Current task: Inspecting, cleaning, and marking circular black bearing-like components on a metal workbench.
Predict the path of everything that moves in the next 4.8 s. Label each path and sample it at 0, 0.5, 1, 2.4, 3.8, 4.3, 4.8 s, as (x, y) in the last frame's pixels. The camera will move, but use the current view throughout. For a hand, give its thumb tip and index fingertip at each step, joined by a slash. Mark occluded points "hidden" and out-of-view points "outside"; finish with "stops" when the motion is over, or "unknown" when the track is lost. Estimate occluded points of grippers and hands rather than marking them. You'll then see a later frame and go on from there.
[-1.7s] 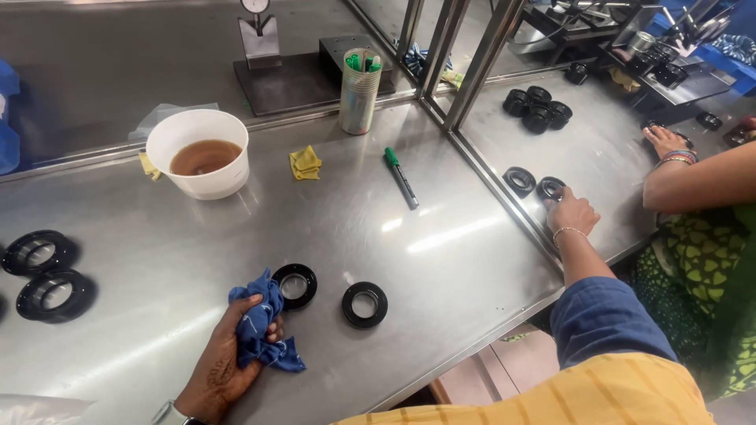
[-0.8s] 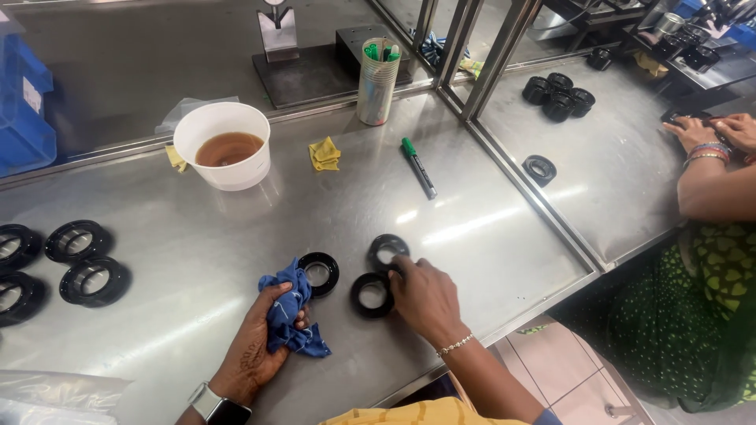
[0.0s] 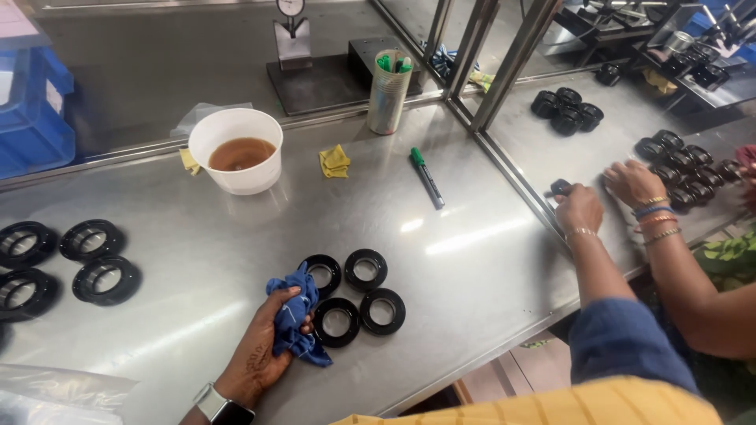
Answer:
blue cloth: (295, 316) (292, 315) (272, 307) (173, 410) outside stops
black bearing ring: (561, 190) (412, 268) (369, 309) (369, 309) (378, 283) (384, 280) (384, 280)
left hand: (294, 287)/(301, 296) (289, 288)/(298, 295) (268, 281)/(277, 284) (184, 395)/(203, 364) (244, 390)/(234, 335) (247, 210)/(268, 204) (285, 198)/(305, 196)
right hand: (559, 197)/(565, 192) (419, 278)/(420, 270) (310, 324)/(314, 274) (170, 421)/(158, 388) (380, 280)/(373, 267) (224, 411)/(230, 369) (303, 420)/(323, 354)

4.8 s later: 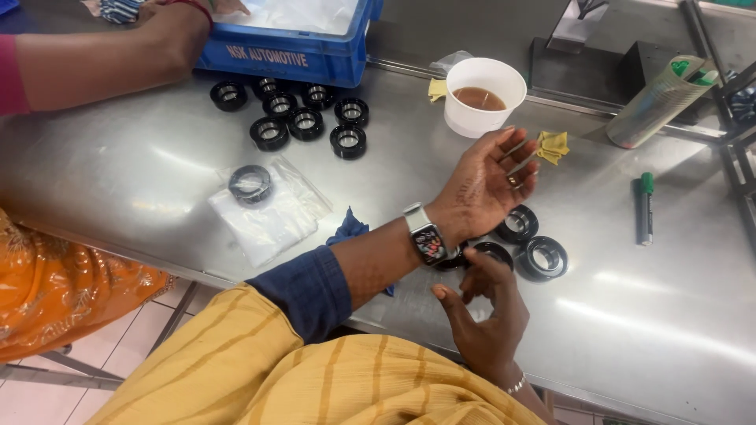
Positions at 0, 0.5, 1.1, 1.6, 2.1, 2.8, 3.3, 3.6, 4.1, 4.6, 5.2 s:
green marker pen: (646, 209) (646, 209) (646, 209) (646, 209) (646, 209) (628, 199) (629, 210) (569, 228) (505, 261) outside (481, 182)
green marker cap: (646, 183) (646, 183) (646, 183) (646, 183) (646, 183) (627, 175) (633, 190) (546, 206) (455, 265) (358, 264) (353, 254)
left hand: (507, 129)/(521, 136) (405, 267)/(403, 262) (395, 258)/(388, 260) (396, 256)/(391, 258) (396, 256)/(391, 258) (450, 275)/(452, 211) (457, 269)/(455, 197) (467, 272)/(459, 192) (485, 281)/(472, 270) (386, 264)/(365, 288) (381, 259)/(360, 266)
right hand: (433, 289)/(474, 254) (468, 301)/(477, 283) (464, 302)/(467, 290) (460, 304)/(464, 291) (461, 305)/(465, 292) (608, 210)/(621, 204) (622, 220)/(636, 206) (596, 262)/(588, 242) (473, 254)/(471, 259) outside/(751, 214) (459, 180)/(473, 190)

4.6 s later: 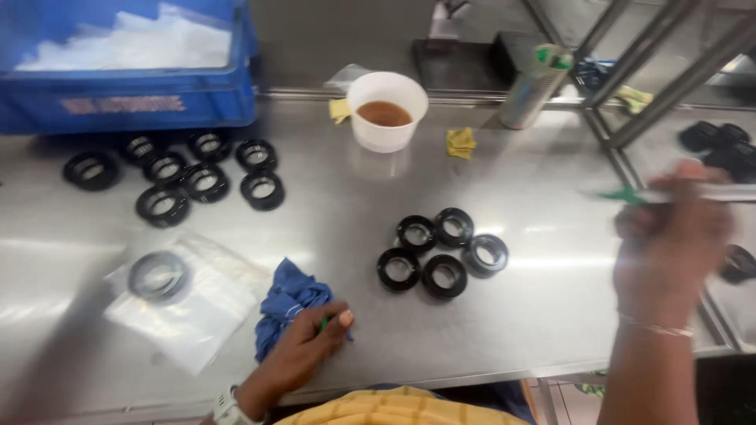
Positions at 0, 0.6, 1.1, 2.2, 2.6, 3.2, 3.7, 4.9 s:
green marker pen: (673, 195) (418, 197) (462, 179) (514, 216) (526, 215) (469, 235) (404, 234) (464, 317)
green marker cap: (325, 322) (309, 311) (309, 304) (336, 215) (325, 216) (326, 216) (324, 221) (348, 219)
left hand: (355, 312)/(338, 344) (347, 307)/(325, 320) (347, 301)/(328, 317) (357, 212)/(340, 212) (345, 212)/(330, 213) (347, 212)/(331, 213) (342, 215)/(328, 212) (356, 212)/(338, 212)
right hand: (673, 173)/(660, 184) (400, 200)/(416, 205) (442, 179)/(451, 185) (494, 211)/(502, 217) (499, 207)/(505, 212) (445, 236)/(454, 241) (379, 240)/(395, 243) (388, 306)/(386, 293)

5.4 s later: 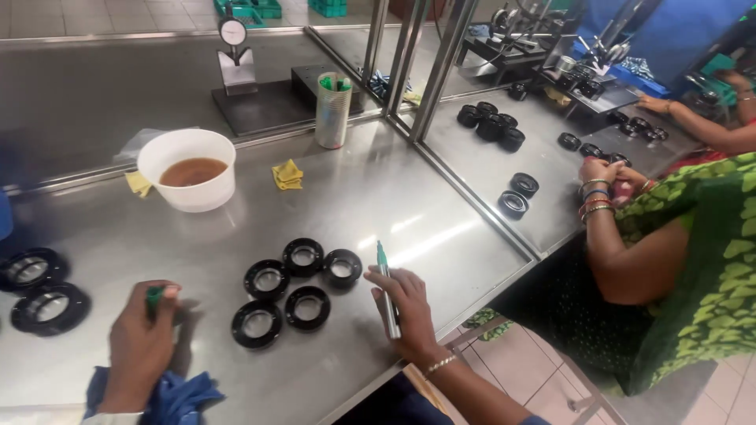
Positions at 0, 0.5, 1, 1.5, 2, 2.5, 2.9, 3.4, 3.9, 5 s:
green marker pen: (387, 290) (363, 288) (305, 275) (267, 280) (275, 295) (166, 243) (165, 248) (176, 248) (175, 242) (171, 247)
green marker cap: (154, 299) (189, 287) (206, 294) (218, 303) (229, 308) (162, 278) (161, 282) (170, 282) (168, 276) (163, 280)
black bearing ring: (523, 184) (523, 184) (523, 184) (523, 184) (523, 184) (523, 184) (532, 184) (512, 194) (434, 217) (337, 242)
black bearing ring: (513, 204) (513, 204) (513, 204) (513, 204) (513, 204) (520, 206) hidden hidden hidden (354, 275)
left hand: (175, 287)/(175, 291) (206, 285)/(193, 255) (221, 301)/(218, 279) (237, 311)/(231, 288) (247, 316)/(244, 293) (172, 280)/(173, 271) (166, 284)/(164, 279) (178, 283)/(178, 276) (179, 280)/(180, 274) (169, 281)/(168, 281)
right hand: (378, 292)/(370, 277) (353, 302)/(343, 271) (292, 270)/(289, 271) (253, 280)/(266, 273) (267, 299)/(269, 293) (513, 205)/(524, 200) (516, 194)/(525, 195) (516, 207)/(520, 195) (441, 231)/(442, 224) (532, 205)/(557, 188)

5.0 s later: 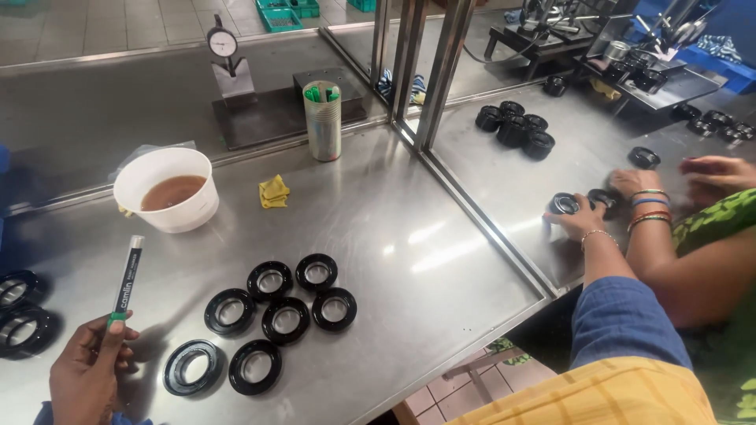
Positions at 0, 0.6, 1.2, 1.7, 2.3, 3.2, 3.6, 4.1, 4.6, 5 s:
green marker pen: (126, 283) (130, 280) (133, 280) (133, 281) (141, 282) (172, 277) (240, 170) (239, 236) (254, 227) (244, 287)
green marker cap: (117, 320) (118, 317) (120, 319) (120, 319) (122, 320) (153, 319) (126, 329) (100, 320) stops
black bearing ring: (565, 204) (518, 208) (519, 211) (434, 236) (321, 274) (279, 296) stops
left hand: (120, 323)/(125, 319) (121, 320)/(129, 313) (123, 322)/(132, 315) (124, 322)/(134, 315) (130, 319)/(140, 313) (136, 327)/(166, 333) (106, 317)/(140, 334) (77, 319)/(121, 325) stops
right hand: (546, 216)/(577, 194) (517, 224)/(523, 210) (521, 221)/(530, 211) (434, 248)/(440, 240) (296, 296)/(321, 282) (135, 304)/(154, 306) (220, 171)/(216, 187) (216, 248)/(238, 248) (229, 235)/(248, 238) (218, 301)/(239, 297)

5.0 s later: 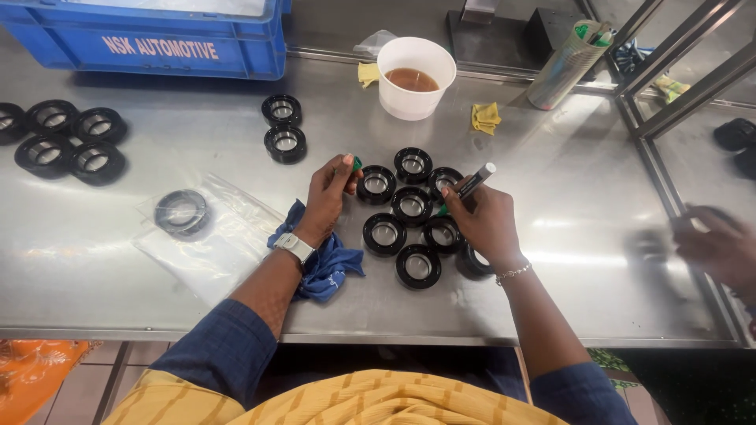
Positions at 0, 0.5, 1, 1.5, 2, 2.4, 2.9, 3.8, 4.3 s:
green marker pen: (467, 189) (511, 178) (494, 177) (516, 220) (536, 214) (604, 226) (570, 206) (587, 212) (566, 214)
green marker cap: (356, 163) (355, 160) (354, 162) (353, 160) (353, 160) (358, 164) (357, 163) (386, 183) (365, 165)
black bearing ring: (647, 247) (647, 247) (647, 247) (647, 247) (647, 247) (606, 229) (520, 232) stops
left hand: (348, 156)/(359, 178) (350, 156)/(360, 174) (351, 159)/(361, 172) (352, 157)/(360, 168) (353, 158)/(359, 168) (357, 161)/(363, 171) (357, 161)/(363, 171) (395, 187)/(393, 177) (371, 170)/(372, 165)
right hand: (443, 191)/(454, 196) (487, 175)/(489, 182) (473, 178)/(483, 184) (491, 218)/(498, 227) (518, 209)/(516, 210) (587, 223)/(606, 207) (556, 195)/(547, 202) (572, 196)/(557, 202) (551, 205)/(558, 193)

